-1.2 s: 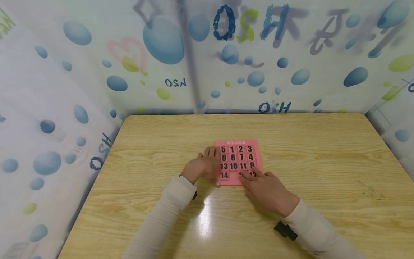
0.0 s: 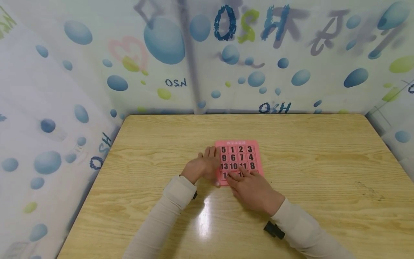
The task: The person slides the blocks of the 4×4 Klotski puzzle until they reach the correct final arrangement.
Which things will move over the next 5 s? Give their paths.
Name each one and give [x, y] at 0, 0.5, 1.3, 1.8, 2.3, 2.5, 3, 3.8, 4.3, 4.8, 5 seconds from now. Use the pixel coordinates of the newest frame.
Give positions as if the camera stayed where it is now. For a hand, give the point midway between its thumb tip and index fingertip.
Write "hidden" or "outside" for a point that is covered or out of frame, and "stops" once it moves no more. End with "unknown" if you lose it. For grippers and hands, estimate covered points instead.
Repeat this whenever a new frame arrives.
pink number 13 tile: [224, 166] [224, 166] [224, 166] [223, 167] [224, 168] [225, 169] [225, 175] stops
right hand: [226, 186] [230, 185] [231, 182] [221, 176] [220, 177] [220, 179] [220, 183] [220, 168] [220, 170] [220, 173] [220, 175]

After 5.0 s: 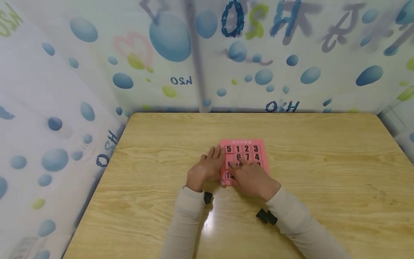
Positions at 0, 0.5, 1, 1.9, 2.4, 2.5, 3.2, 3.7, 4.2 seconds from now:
pink number 1 tile: [238, 149] [238, 149] [238, 149] [238, 149] [238, 149] [238, 149] [237, 149] [231, 149] [229, 149]
right hand: [225, 174] [226, 175] [226, 160] [224, 160] [224, 164] [224, 166] [232, 160] [226, 161] [226, 160]

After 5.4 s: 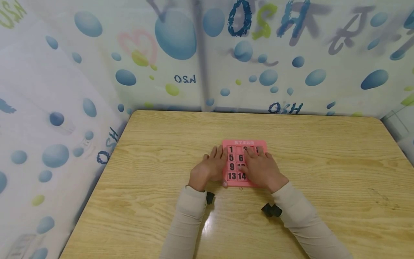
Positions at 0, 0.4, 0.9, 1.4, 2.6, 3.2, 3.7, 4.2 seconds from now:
pink number 3 tile: [258, 150] [258, 150] [258, 150] [258, 149] [249, 150] stops
right hand: [240, 159] [236, 160] [234, 160] [250, 157] [243, 159] [251, 157] [257, 168] [256, 165]

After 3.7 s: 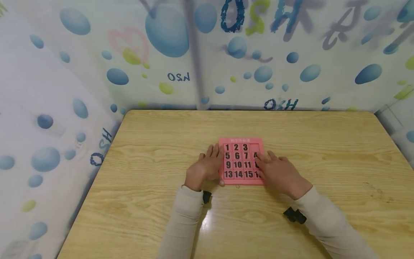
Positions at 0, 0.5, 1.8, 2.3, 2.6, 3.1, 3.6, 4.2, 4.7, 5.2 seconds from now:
pink number 8 tile: [257, 164] hidden [257, 163] [257, 162] [256, 162] [257, 158] stops
right hand: [253, 166] [252, 163] [255, 164] [254, 173] [254, 174] [253, 171] [254, 167] [255, 177] [256, 187] [254, 181]

